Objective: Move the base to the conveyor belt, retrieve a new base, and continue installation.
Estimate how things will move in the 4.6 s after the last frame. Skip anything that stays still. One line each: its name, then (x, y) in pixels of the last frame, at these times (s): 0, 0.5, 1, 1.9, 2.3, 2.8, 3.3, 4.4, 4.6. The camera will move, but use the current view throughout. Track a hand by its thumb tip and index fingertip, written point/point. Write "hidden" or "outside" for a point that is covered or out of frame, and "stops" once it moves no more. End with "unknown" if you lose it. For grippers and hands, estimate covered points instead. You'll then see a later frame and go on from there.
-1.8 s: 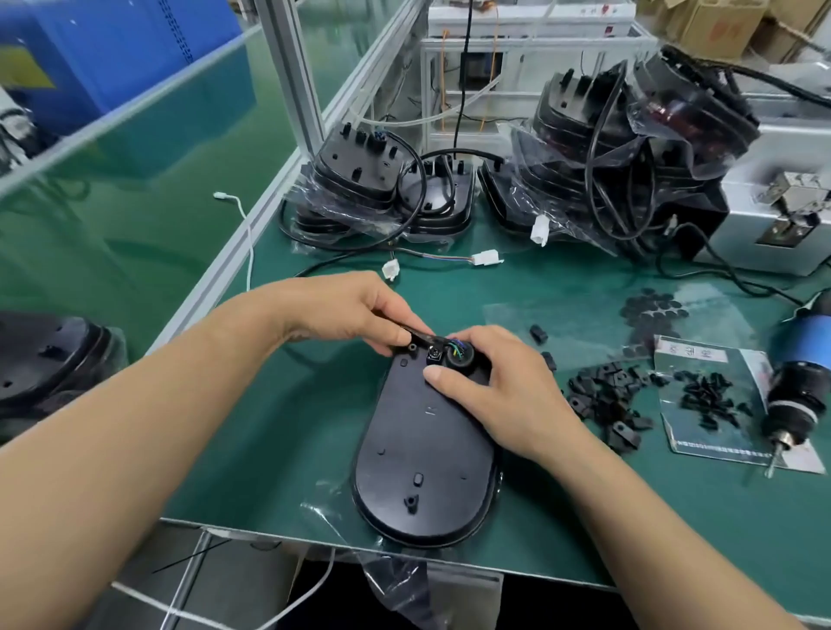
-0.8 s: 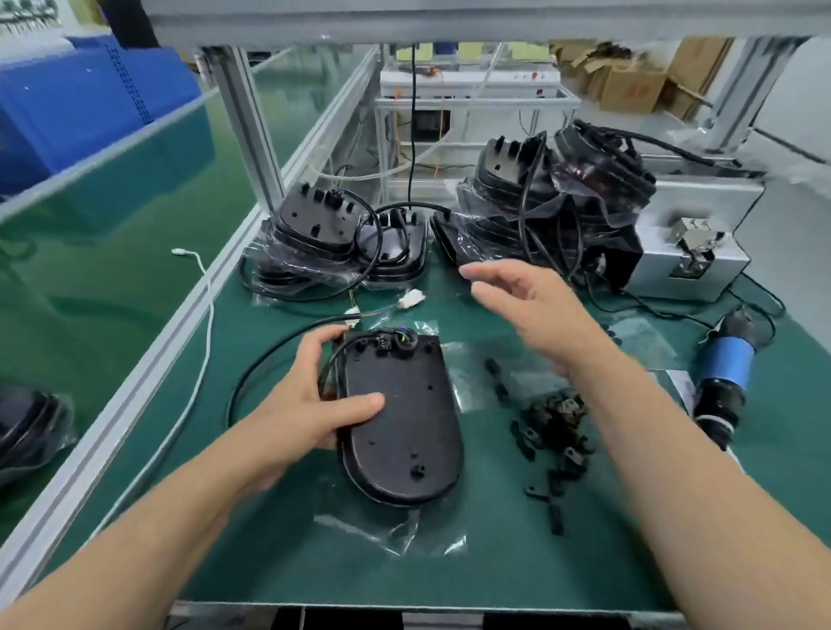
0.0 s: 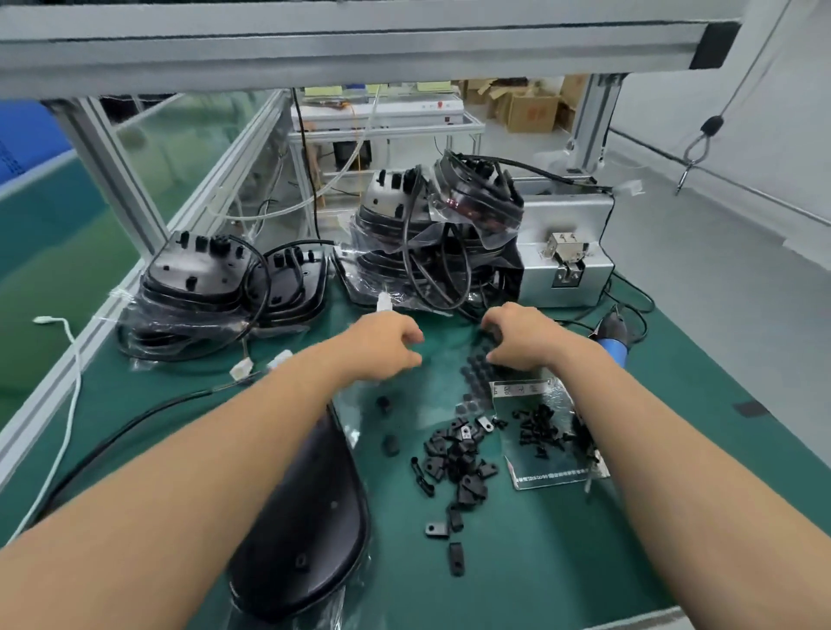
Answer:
black oval base with cable: (305, 520) (305, 520) (305, 520) (305, 520) (305, 520) (305, 520) (305, 520) (294, 501) (294, 500)
clear sheet of black round stickers: (480, 370) (483, 381) (474, 368) (463, 378) (466, 378) stops
left hand: (419, 357)/(420, 336) (473, 363)/(480, 354) (473, 345)/(476, 341) (461, 354)/(469, 353) (466, 350)/(466, 353) (463, 352)/(469, 354) (465, 345)/(468, 345) (299, 445)/(289, 390) (305, 444)/(292, 387)
right hand: (490, 353)/(482, 328) (487, 358)/(486, 338) (486, 340)/(474, 334) (496, 345)/(480, 351) (482, 341)/(468, 337) (481, 340)/(475, 340) (486, 322)/(486, 319) (326, 430)/(323, 409) (318, 439)/(317, 420)

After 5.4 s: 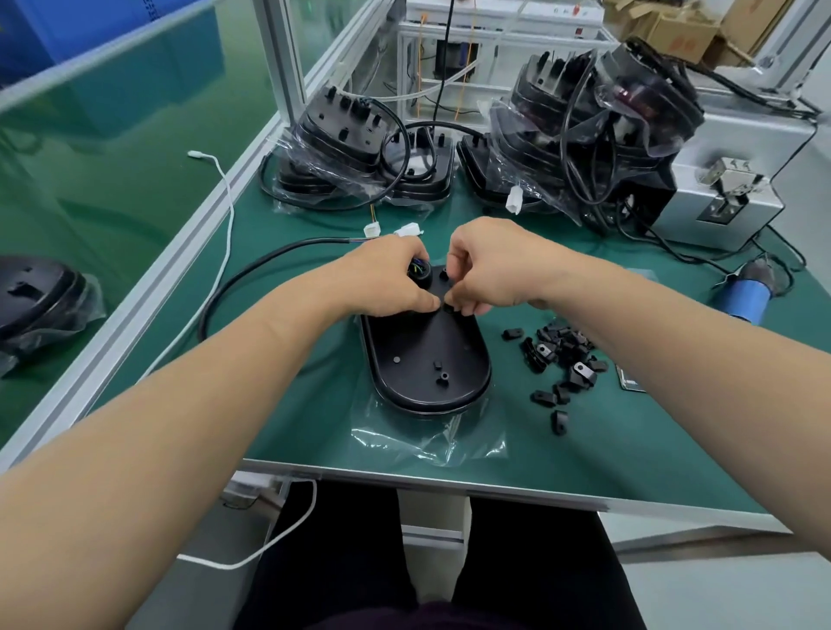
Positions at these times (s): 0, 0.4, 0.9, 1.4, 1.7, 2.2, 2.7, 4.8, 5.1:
black oval base with cable: (427, 340) (428, 343) (426, 342) (424, 341) (425, 342) (425, 343) (423, 342) (97, 200) (99, 205)
black oval base with cable: (343, 127) (343, 127) (343, 127) (343, 127) (343, 127) (343, 127) (343, 127) (328, 104) (321, 103)
left hand: (443, 301)/(430, 263) (446, 304)/(429, 268) (445, 308)/(428, 274) (447, 303)/(427, 268) (444, 304)/(425, 268) (427, 302)/(424, 275) (343, 256)/(328, 243) (31, 202)/outside (52, 167)/outside
right hand: (453, 297)/(456, 285) (457, 292)/(455, 292) (464, 280)/(449, 296) (487, 271)/(472, 286) (442, 287)/(473, 306) (438, 278)/(470, 302) (429, 291)/(481, 324) (325, 145)/(328, 106) (346, 175)/(334, 119)

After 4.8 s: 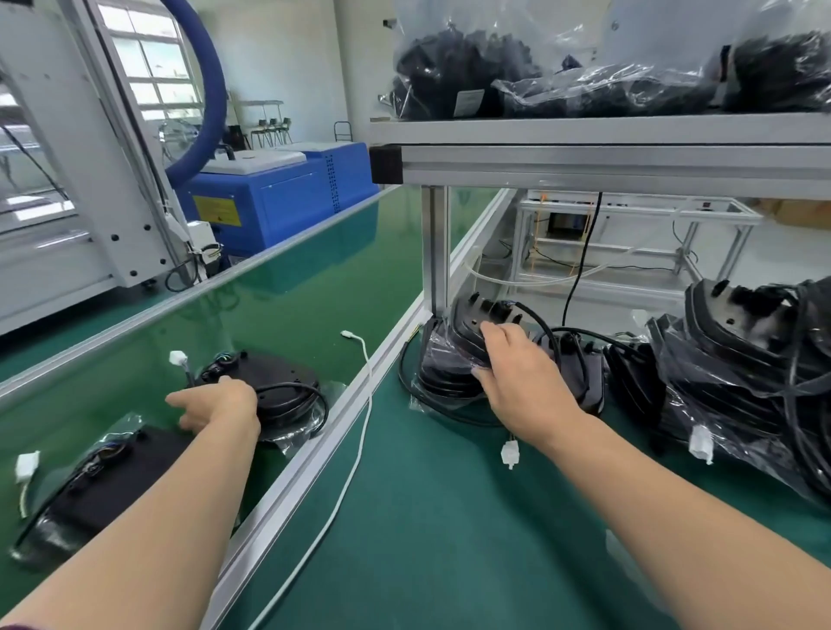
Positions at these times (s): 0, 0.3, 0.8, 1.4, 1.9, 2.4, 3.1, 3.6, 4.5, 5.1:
black oval base with cable: (266, 390) (273, 413) stops
black oval base with cable: (483, 327) (482, 337) (563, 471) outside outside outside stops
small black cable clip: hidden hidden hidden hidden hidden hidden (736, 586) (622, 545) (614, 538) (617, 545)
left hand: (219, 381)/(179, 398) (244, 359)/(173, 363) (545, 387)/(521, 376) (636, 568)/(603, 468) (660, 588)/(614, 488) (680, 539)/(727, 527) (606, 556)/(604, 578) (615, 558)/(597, 539) (604, 555)/(602, 553) (608, 544)/(586, 540)
right hand: (475, 363)/(481, 326) (496, 401)/(492, 349) (643, 560)/(572, 490) (732, 545)/(723, 589) (678, 449)/(685, 428) (706, 537)/(667, 502) (718, 575)/(726, 567) (610, 528)/(625, 519) (626, 538)/(608, 520) (623, 538)/(610, 526)

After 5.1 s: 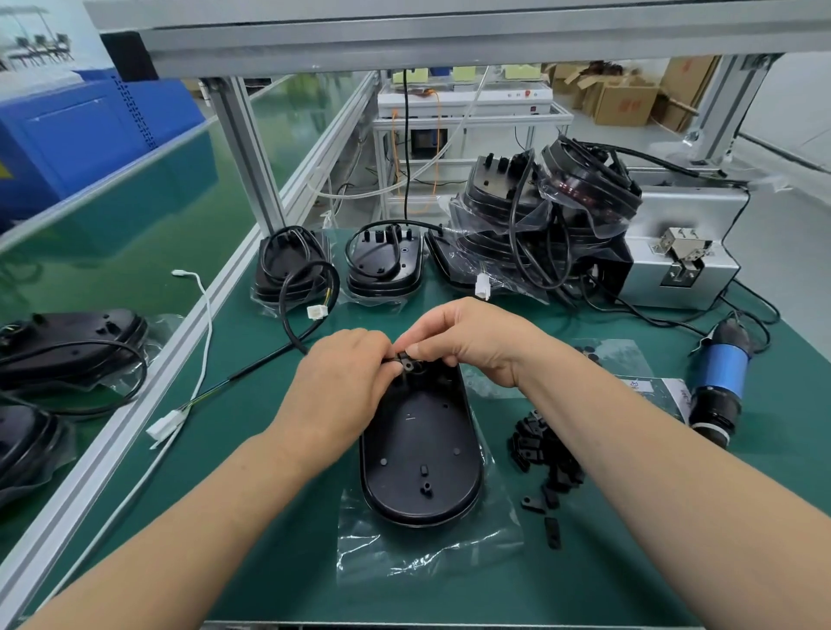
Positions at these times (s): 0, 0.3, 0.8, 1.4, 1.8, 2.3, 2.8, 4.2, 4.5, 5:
small black screw: hidden hidden hidden hidden hidden hidden (447, 321) (403, 354) (402, 354) (409, 349)
left hand: (397, 361)/(384, 364) (395, 355)/(391, 359) (392, 350)/(394, 358) (411, 356)/(392, 376) (392, 366)/(388, 373) (395, 362)/(402, 355) (393, 360)/(404, 356) (394, 358)/(405, 351) stops
right hand: (412, 356)/(398, 348) (411, 366)/(406, 353) (410, 362)/(405, 349) (535, 340)/(532, 339) (597, 398)/(586, 386) (593, 374)/(598, 379) (457, 326)/(449, 319) (416, 359)/(408, 358) (413, 365)/(406, 362) (419, 349)/(412, 342)

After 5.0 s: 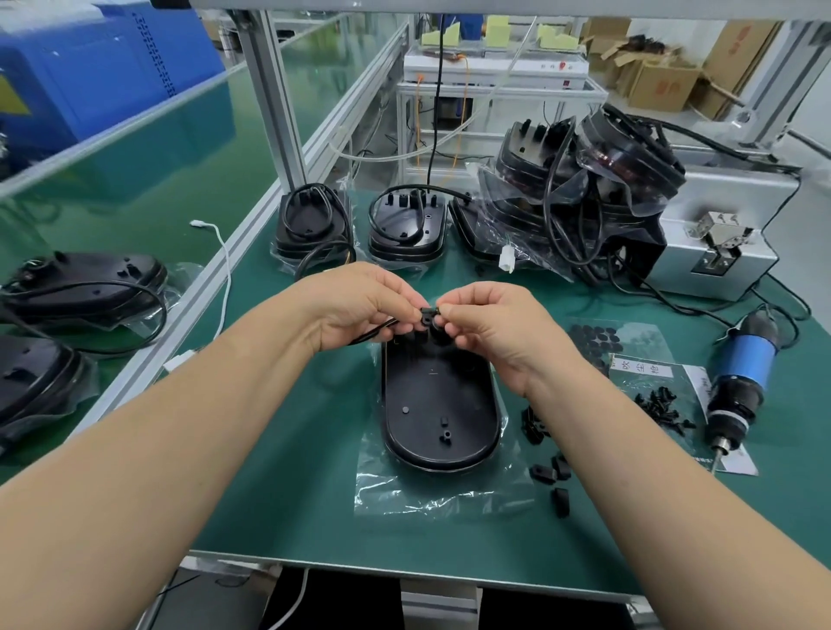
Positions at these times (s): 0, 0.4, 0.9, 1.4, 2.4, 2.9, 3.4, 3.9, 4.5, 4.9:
blue and black electric screwdriver: (743, 373) (743, 373) (743, 373) (743, 373) (743, 373) (743, 373) (743, 373) (743, 373) (744, 364) (739, 314)
left hand: (416, 321)/(426, 312) (417, 323)/(425, 313) (414, 319)/(418, 312) (412, 327)/(420, 308) (422, 337)/(424, 320) (423, 316)/(423, 316) (429, 321)/(428, 317) (431, 327)/(430, 315) (424, 327)/(426, 313) (420, 325)/(426, 316)
right hand: (442, 314)/(436, 307) (434, 323)/(431, 317) (420, 310)/(410, 297) (426, 315)/(430, 306) (428, 323)/(433, 317) (439, 324)/(442, 305) (432, 323)/(445, 313) (468, 274)/(468, 285) (695, 373)/(776, 367) (704, 283)/(699, 296)

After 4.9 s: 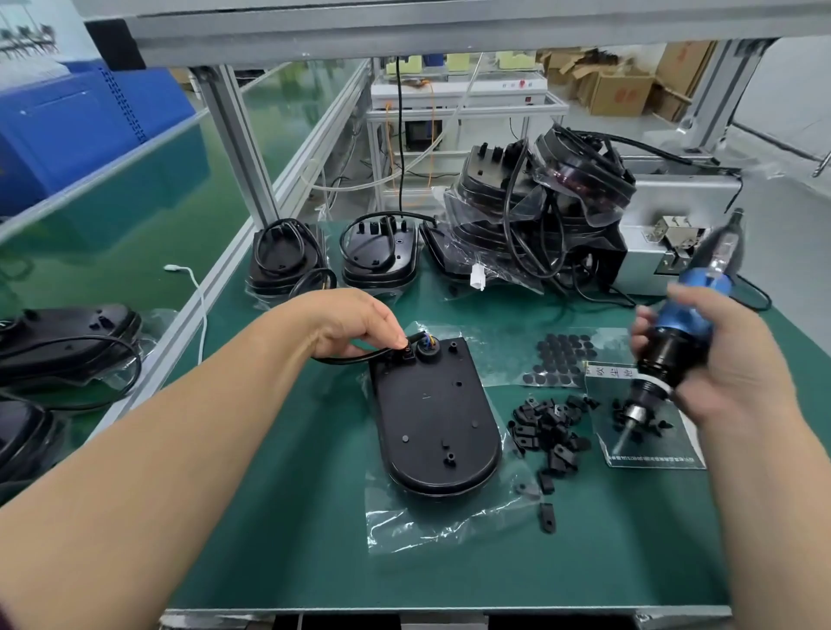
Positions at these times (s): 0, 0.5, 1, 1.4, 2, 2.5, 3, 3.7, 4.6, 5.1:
blue and black electric screwdriver: (684, 318) (523, 213) (473, 210) (471, 214) (442, 209) (432, 213) (436, 213) (696, 251) (660, 312) (676, 309)
clear sheet of black round stickers: (560, 360) (560, 360) (560, 360) (560, 360) (560, 360) (560, 360) (560, 360) (560, 360) (560, 360) (519, 365)
small black cable clip: (408, 349) (423, 354) (423, 356) (423, 355) (423, 355) (424, 355) (424, 357) hidden hidden hidden
left hand: (396, 351)/(400, 341) (416, 353)/(414, 345) (415, 356)/(414, 345) (414, 357)/(416, 348) (412, 357)/(414, 351) (414, 355)/(414, 349) (418, 356)/(412, 351) (428, 359)/(417, 354) (431, 365)/(427, 359) (429, 365)/(427, 360)
right hand: (659, 287)/(658, 299) (533, 154)/(507, 180) (470, 166)/(462, 193) (467, 165)/(456, 195) (425, 170)/(425, 196) (405, 185)/(414, 208) (390, 204)/(408, 217) (657, 217)/(677, 234) (635, 312)/(655, 282) (529, 376)/(525, 374)

